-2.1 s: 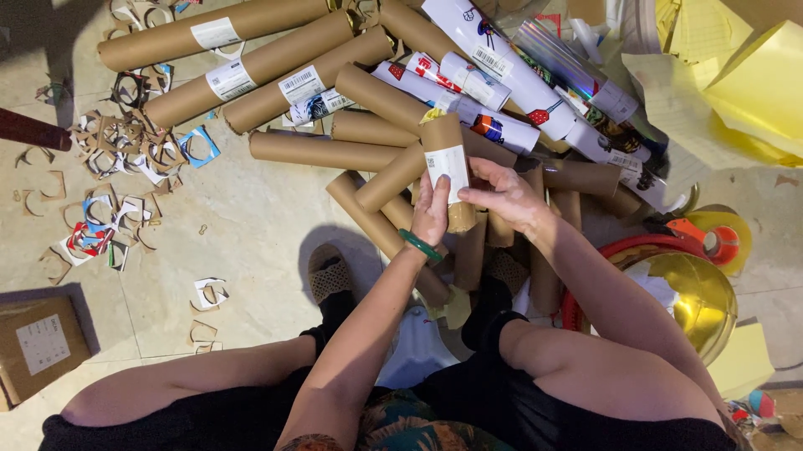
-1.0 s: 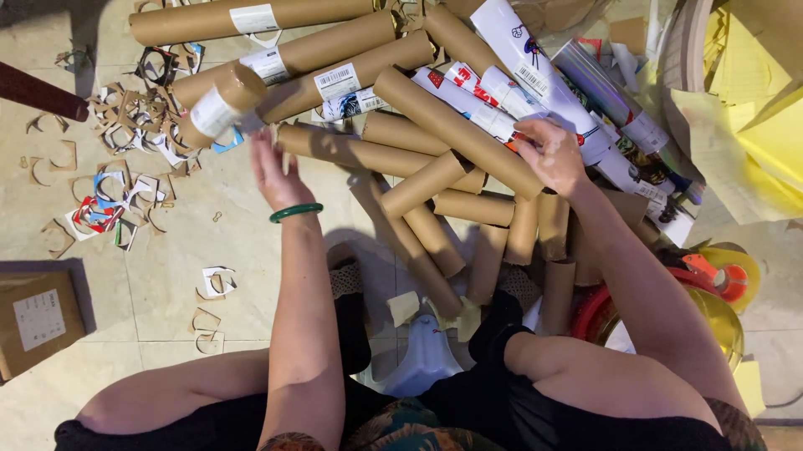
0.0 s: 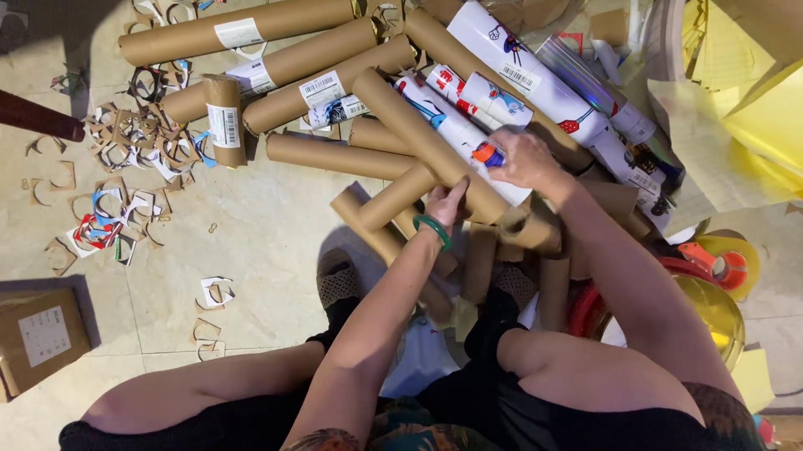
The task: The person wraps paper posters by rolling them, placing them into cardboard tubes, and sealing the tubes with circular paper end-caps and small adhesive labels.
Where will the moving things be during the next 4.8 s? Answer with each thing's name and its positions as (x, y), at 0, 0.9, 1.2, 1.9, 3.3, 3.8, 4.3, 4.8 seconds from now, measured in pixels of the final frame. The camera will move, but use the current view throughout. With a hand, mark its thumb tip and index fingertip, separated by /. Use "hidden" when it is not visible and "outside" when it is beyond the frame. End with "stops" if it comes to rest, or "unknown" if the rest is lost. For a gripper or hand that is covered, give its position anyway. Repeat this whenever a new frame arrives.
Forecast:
long cardboard tube: (433, 148) (408, 165) (416, 161) (474, 149) stops
rolled white cartoon poster: (462, 138) (443, 161) (452, 149) (501, 132) (436, 144) stops
white barcode shipping label: hidden hidden hidden (494, 158) (445, 196) (448, 200) (464, 205) (453, 160)
left hand: (462, 182)/(455, 179) (424, 218)/(405, 198) (449, 206)/(427, 185) (493, 229)/(457, 185) (452, 184)/(449, 173) (457, 189)/(452, 181) (470, 194)/(469, 188) (416, 168)/(419, 169)
right hand: (492, 174)/(491, 142) (454, 220)/(451, 199) (460, 219)/(452, 190) (477, 168)/(496, 141) (482, 188)/(478, 182) (477, 197)/(477, 193) (481, 192)/(482, 190) (598, 119)/(603, 118)

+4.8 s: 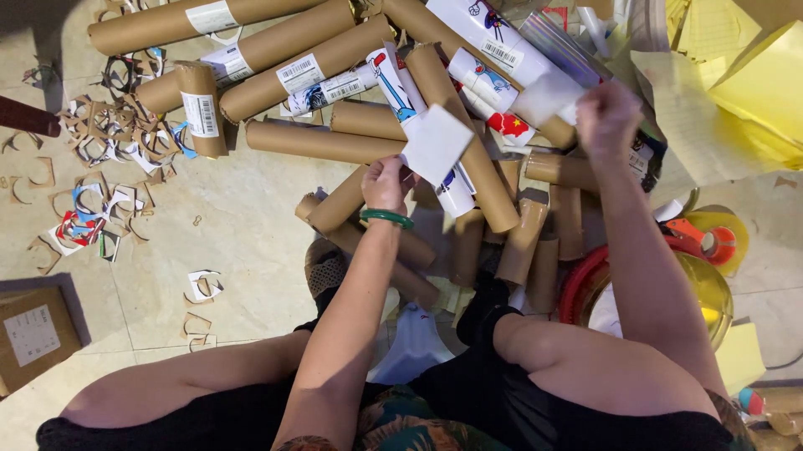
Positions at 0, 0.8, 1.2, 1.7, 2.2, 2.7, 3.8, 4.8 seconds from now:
long cardboard tube: (467, 140) (467, 140) (467, 140) (467, 140) (444, 139) (453, 134) (410, 133) (410, 133)
rolled white cartoon poster: (412, 123) (401, 126) (401, 122) (387, 132) (387, 132) (387, 132) (439, 165) (772, 209)
white barcode shipping label: (435, 145) (484, 146) (485, 146) (487, 140) (464, 152) (461, 151) (415, 162) (415, 162)
left hand: (399, 156)/(402, 157) (457, 197)/(447, 180) (448, 196)/(458, 155) (452, 201)/(460, 164) (491, 201)/(448, 181) (499, 202)/(455, 178) (465, 189)/(428, 146) (624, 187)/(615, 139)
right hand: (577, 97)/(582, 97) (500, 139)/(495, 122) (496, 140)/(492, 123) (488, 139)/(506, 105) (467, 152)/(479, 140) (448, 166)/(467, 131) (476, 136)/(480, 126) (674, 201)/(684, 191)

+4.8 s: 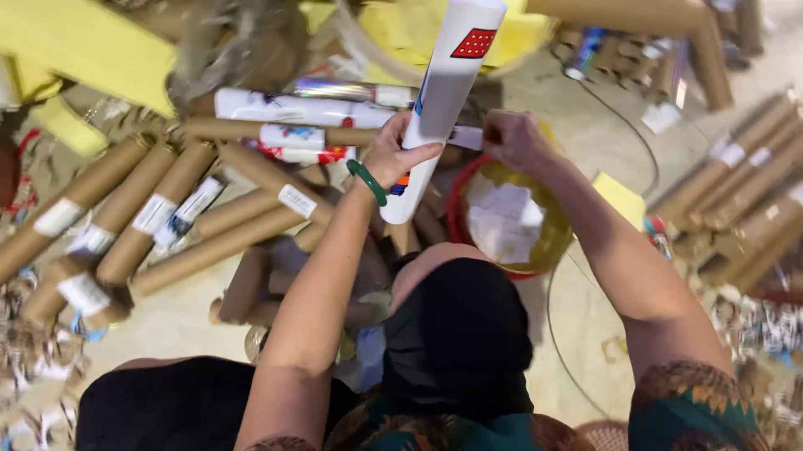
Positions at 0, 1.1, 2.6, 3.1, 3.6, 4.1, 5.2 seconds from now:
rolled white cartoon poster: (437, 106) (196, 74) (138, 199) (35, 209) (138, 197) (147, 195) (8, 125)
left hand: (435, 147)/(420, 119) (238, 96)/(235, 92) (127, 170)/(158, 144) (131, 168)/(158, 153) (206, 176)/(222, 173) (209, 180)/(225, 176) (45, 181)/(91, 146)
right hand: (489, 147)/(492, 137) (433, 198)/(441, 180) (334, 219)/(315, 209) (314, 261)/(287, 219) (327, 259)/(314, 238) (323, 254)/(315, 240) (338, 145)/(337, 143)

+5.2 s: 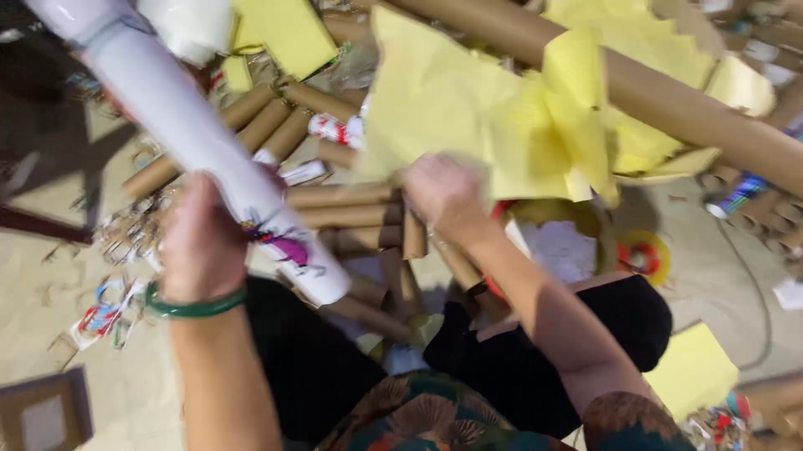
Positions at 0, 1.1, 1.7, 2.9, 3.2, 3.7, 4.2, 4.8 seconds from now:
rolled white cartoon poster: (201, 144) (259, 350) (286, 336) (372, 292) (372, 293) (358, 311) (350, 316) (359, 313)
yellow gridded paper sheet: (470, 119) (282, 311) (334, 263) (376, 262) (373, 258) (370, 267) stops
left hand: (200, 181)/(234, 159) (285, 344)/(254, 317) (305, 344)/(279, 316) (405, 298)/(379, 258) (399, 297)/(386, 255) (384, 317)/(375, 289) (359, 324)/(370, 285) (372, 328)/(379, 287)
right hand: (413, 188)/(414, 187) (370, 242)/(363, 235) (425, 201)/(416, 186) (427, 347)/(410, 332) (404, 356)/(394, 343) (479, 310)/(463, 300) (542, 235)/(536, 232) (524, 239)/(532, 225)

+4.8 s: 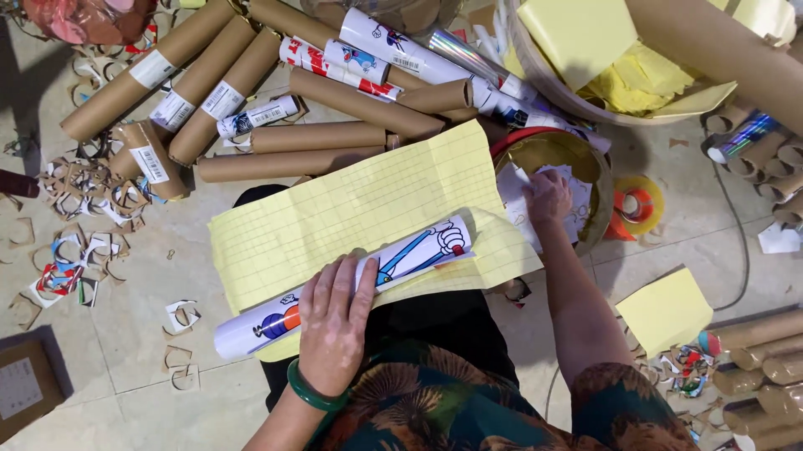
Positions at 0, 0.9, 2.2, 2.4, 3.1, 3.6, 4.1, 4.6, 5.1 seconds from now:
rolled white cartoon poster: (345, 284) (343, 292) (354, 290) (352, 291) (350, 291) (352, 288) (353, 281) (363, 275) (363, 279)
yellow gridded paper sheet: (364, 232) (364, 232) (364, 232) (364, 232) (364, 232) (364, 232) (364, 232) (364, 232) (347, 241)
small white printed slip: hidden hidden (375, 219) (371, 232) (366, 241) stops
small white printed slip: hidden hidden hidden hidden hidden (368, 132) (387, 84) stops
left hand: (360, 299)/(367, 256) (360, 301)/(367, 259) (368, 302)/(375, 260) (368, 303)/(373, 260) (367, 303)/(370, 263) (368, 303)/(372, 261) (367, 294)/(359, 247) (327, 312)/(276, 268) (200, 336)/(200, 325)
right hand: (522, 190)/(532, 175) (573, 184)/(578, 181) (403, 210)/(404, 199) (376, 222)/(386, 206) (373, 221)/(373, 215) (372, 140)/(374, 136) (412, 307)/(395, 283) (421, 285)/(404, 274) (417, 278)/(408, 272)

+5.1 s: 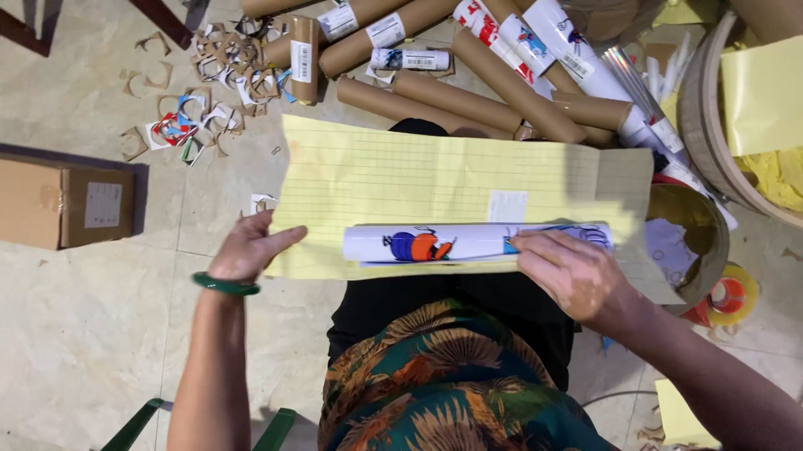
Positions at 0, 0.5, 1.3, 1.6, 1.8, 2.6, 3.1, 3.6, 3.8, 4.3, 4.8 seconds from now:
rolled white cartoon poster: (477, 243) (480, 204) hidden hidden hidden hidden hidden hidden hidden hidden hidden
yellow gridded paper sheet: (467, 204) (460, 211) (465, 211) (450, 217) (451, 218) (398, 140) (384, 66) (328, 86) (323, 95) (315, 78) (262, 46)
left hand: (299, 230)/(298, 222) (448, 238)/(467, 197) (427, 228)/(430, 194) (415, 238)/(414, 206) (413, 240)/(413, 203) (484, 195)/(489, 186) (408, 47)/(410, 53) (334, 74)/(340, 84) (321, 83)/(334, 95) (336, 79)/(343, 85) (333, 57)/(339, 65)
right hand: (531, 264)/(525, 255) (562, 239)/(572, 217) (562, 251)/(582, 218) (627, 247)/(633, 223) (655, 232)/(673, 213) (500, 221)/(512, 180) (454, 182)/(448, 123) (440, 154)/(436, 137) (425, 124)/(436, 106) (432, 138)/(429, 137) (548, 129)/(568, 137)

